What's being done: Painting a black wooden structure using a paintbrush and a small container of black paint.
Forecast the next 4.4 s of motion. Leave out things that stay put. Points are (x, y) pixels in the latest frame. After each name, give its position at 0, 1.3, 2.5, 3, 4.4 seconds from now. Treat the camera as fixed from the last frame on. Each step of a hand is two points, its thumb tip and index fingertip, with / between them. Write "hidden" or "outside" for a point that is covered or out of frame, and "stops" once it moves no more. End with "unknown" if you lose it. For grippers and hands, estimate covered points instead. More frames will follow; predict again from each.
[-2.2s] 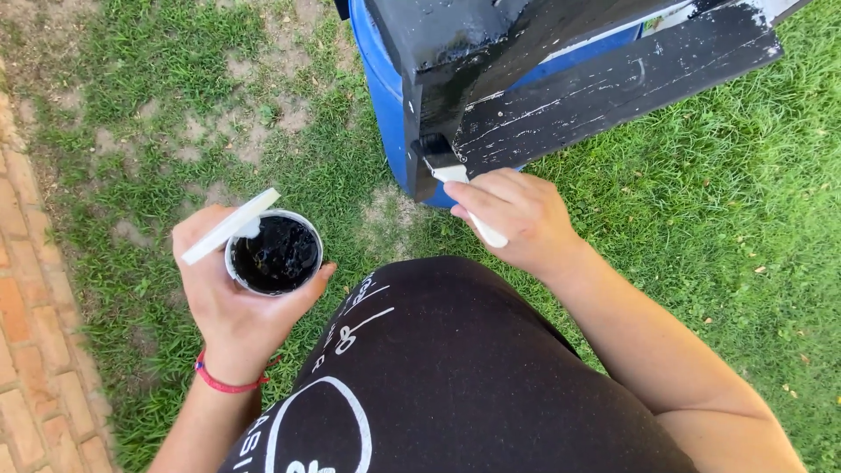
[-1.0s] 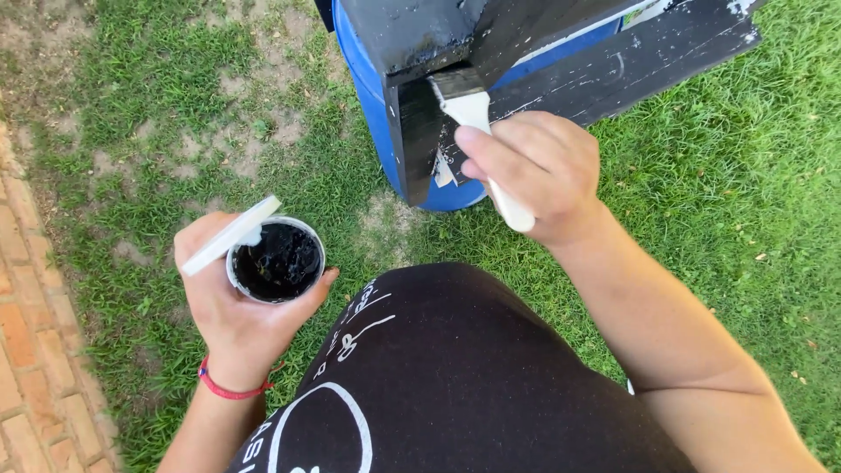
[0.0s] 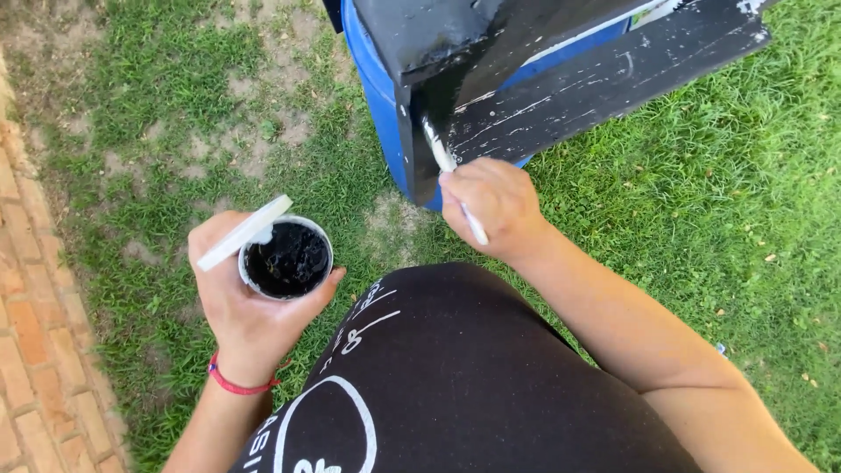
white-handled paintbrush: (448, 168) (462, 184) (518, 169) (491, 162) (537, 116)
small black paint container with hinged white lid: (285, 258) (277, 259) (266, 252) stops
left hand: (337, 268)/(267, 216) (331, 269)/(263, 211) (320, 262)/(249, 210) stops
right hand: (446, 182)/(446, 184) (472, 198)/(465, 204) (518, 204)/(508, 186) (497, 181)/(493, 172) (554, 131)/(547, 114)

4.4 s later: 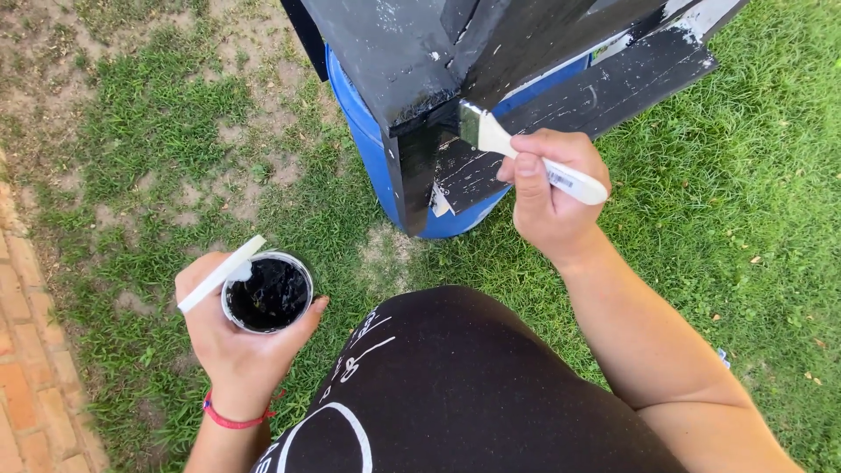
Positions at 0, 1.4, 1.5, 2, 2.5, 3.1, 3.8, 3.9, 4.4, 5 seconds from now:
white-handled paintbrush: (510, 148) (512, 192) (509, 198) (503, 193) (453, 205) (454, 217) (539, 185) (499, 176) (515, 192) (635, 209)
small black paint container with hinged white lid: (267, 292) (257, 293) (257, 288) (252, 296) (249, 296) (248, 302) (263, 294) (272, 295) (350, 302) (522, 277)
left hand: (321, 297)/(250, 249) (314, 295)/(236, 249) (314, 295)/(236, 250) (309, 301)/(231, 260) (308, 302)/(228, 259) (310, 306)/(228, 261) (320, 306)/(243, 258) (328, 304)/(252, 255) (393, 316)/(347, 265) (565, 293)/(525, 234)
right hand: (526, 161)/(519, 146) (521, 208)/(513, 194) (519, 212)/(511, 202) (506, 246)/(496, 202) (471, 235)/(460, 208) (461, 242)/(449, 220) (541, 221)/(531, 195) (512, 204)/(501, 182) (524, 205)/(511, 190) (655, 224)/(647, 210)

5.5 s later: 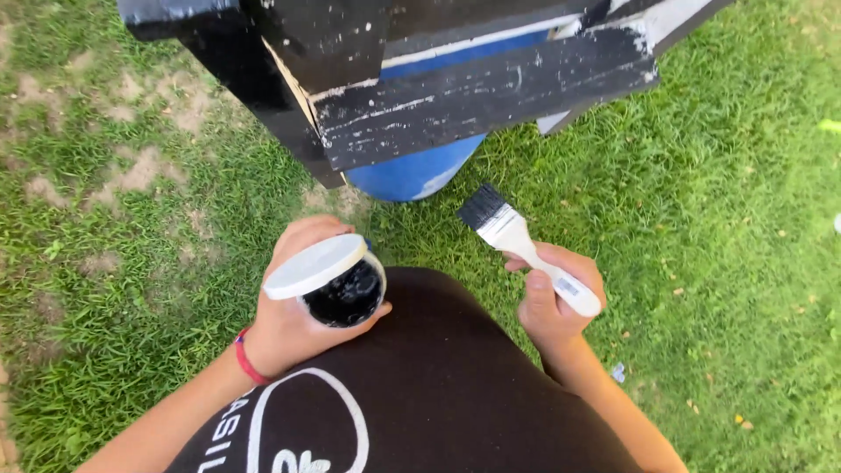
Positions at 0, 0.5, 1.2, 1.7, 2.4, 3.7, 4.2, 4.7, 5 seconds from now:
white-handled paintbrush: (526, 250) (471, 294) (547, 199) (462, 230) (480, 72) (429, 67) (438, 56) (437, 69) (448, 67)
small black paint container with hinged white lid: (340, 284) (294, 297) (409, 210) (397, 222) (348, 225) (335, 232) (336, 235) (333, 233) (330, 232)
left hand: (385, 310)/(347, 235) (343, 320)/(309, 249) (433, 207)/(385, 174) (408, 212)/(367, 185) (389, 226)/(321, 199) (372, 226)/(304, 203) stops
right hand: (538, 272)/(544, 251) (485, 315)/(489, 292) (571, 225)/(559, 183) (443, 250)/(462, 229) (501, 90)/(488, 79) (451, 80)/(434, 70) (459, 79)/(443, 65) (463, 87)/(444, 74) (468, 83)/(451, 73)

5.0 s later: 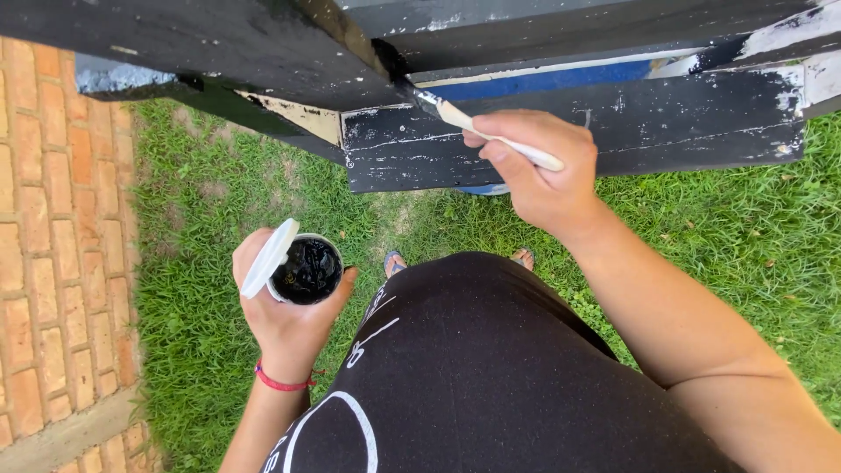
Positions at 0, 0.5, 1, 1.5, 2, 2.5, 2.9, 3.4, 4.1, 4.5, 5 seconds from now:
white-handled paintbrush: (463, 120) (457, 107) (453, 108) (461, 122) (455, 107) (462, 112) (477, 116) (473, 93) (465, 90) (459, 80) (467, 64)
small black paint container with hinged white lid: (304, 269) (305, 263) (306, 261) (304, 261) (307, 259) (308, 264) (306, 268) (299, 247) (286, 233) stops
left hand: (349, 266)/(278, 238) (352, 265)/(278, 224) (358, 260)/(283, 224) (357, 257)/(282, 222) (359, 258)/(286, 222) (358, 260)/(284, 228) (354, 263)/(283, 234) (343, 250)/(282, 211) (327, 244)/(276, 193) (325, 246)/(267, 199) (324, 248)/(270, 200)
right hand: (484, 141)/(465, 126) (481, 116)/(466, 101) (477, 127)/(459, 110) (485, 147)/(463, 123) (481, 127)/(461, 116) (477, 139)/(457, 114) (483, 151)/(465, 120) (498, 129)/(479, 100) (476, 141)/(446, 118) (470, 117)/(464, 85) (475, 97)/(473, 62)

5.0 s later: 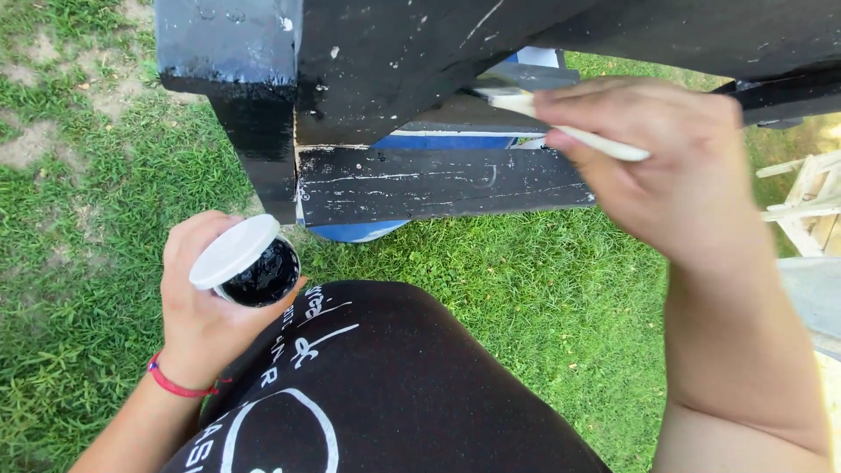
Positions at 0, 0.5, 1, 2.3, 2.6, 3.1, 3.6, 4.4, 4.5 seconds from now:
white-handled paintbrush: (541, 112) (622, 112) (599, 94) (558, 120) (592, 108) (632, 106) (651, 109) (613, 279) (650, 284)
small black paint container with hinged white lid: (256, 269) (257, 269) (275, 269) (295, 266) (307, 263) (317, 266) (327, 274) (419, 257) (456, 253)
left hand: (300, 276)/(240, 225) (304, 280)/(243, 224) (317, 281)/(264, 226) (330, 289)/(287, 223) (339, 288)/(300, 221) (347, 290)/(309, 223) (357, 298)/(322, 233) (445, 300)/(436, 245) (472, 300)/(469, 228)
right hand: (546, 133)/(545, 111) (628, 128)/(624, 116) (607, 119)/(606, 105) (570, 152)/(565, 133) (599, 137)/(597, 118) (652, 128)/(649, 115) (649, 124)/(645, 117) (619, 293)/(624, 281) (649, 309)/(663, 293)

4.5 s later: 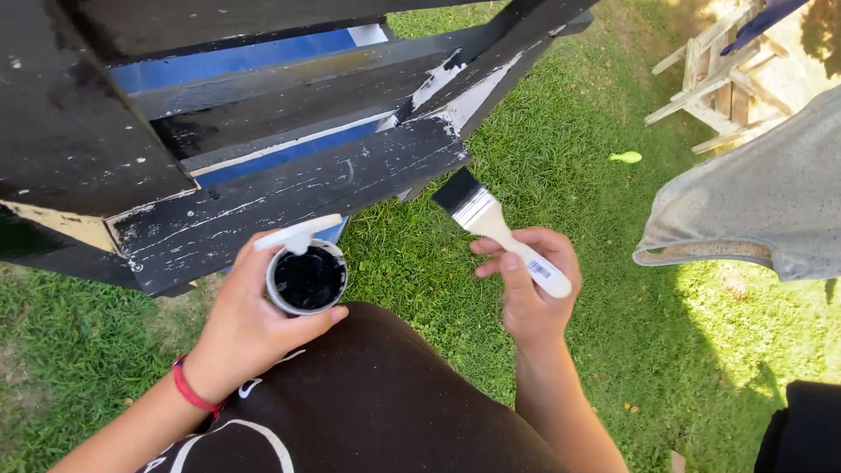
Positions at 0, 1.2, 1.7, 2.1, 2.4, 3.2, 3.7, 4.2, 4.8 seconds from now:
white-handled paintbrush: (501, 233) (413, 290) (512, 244) (448, 174) (459, 166) (442, 136) (425, 147) (429, 142) (423, 133)
small black paint container with hinged white lid: (306, 275) (356, 260) (310, 243) (263, 277) (254, 276) (245, 282) (249, 279) (248, 280) (240, 285)
left hand: (339, 314)/(313, 244) (372, 266)/(341, 211) (337, 268)/(301, 207) (300, 300)/(255, 239) (292, 300)/(244, 240) (286, 305)/(236, 243) (289, 304)/(242, 241) (290, 302)/(241, 241) (281, 310)/(237, 249)
right hand: (507, 256)/(515, 236) (393, 304)/(404, 274) (530, 276)/(544, 252) (460, 193)/(455, 183) (451, 190)/(453, 185) (433, 153)/(425, 164) (417, 168)/(413, 175) (430, 160)/(425, 165) (408, 151)/(412, 155)

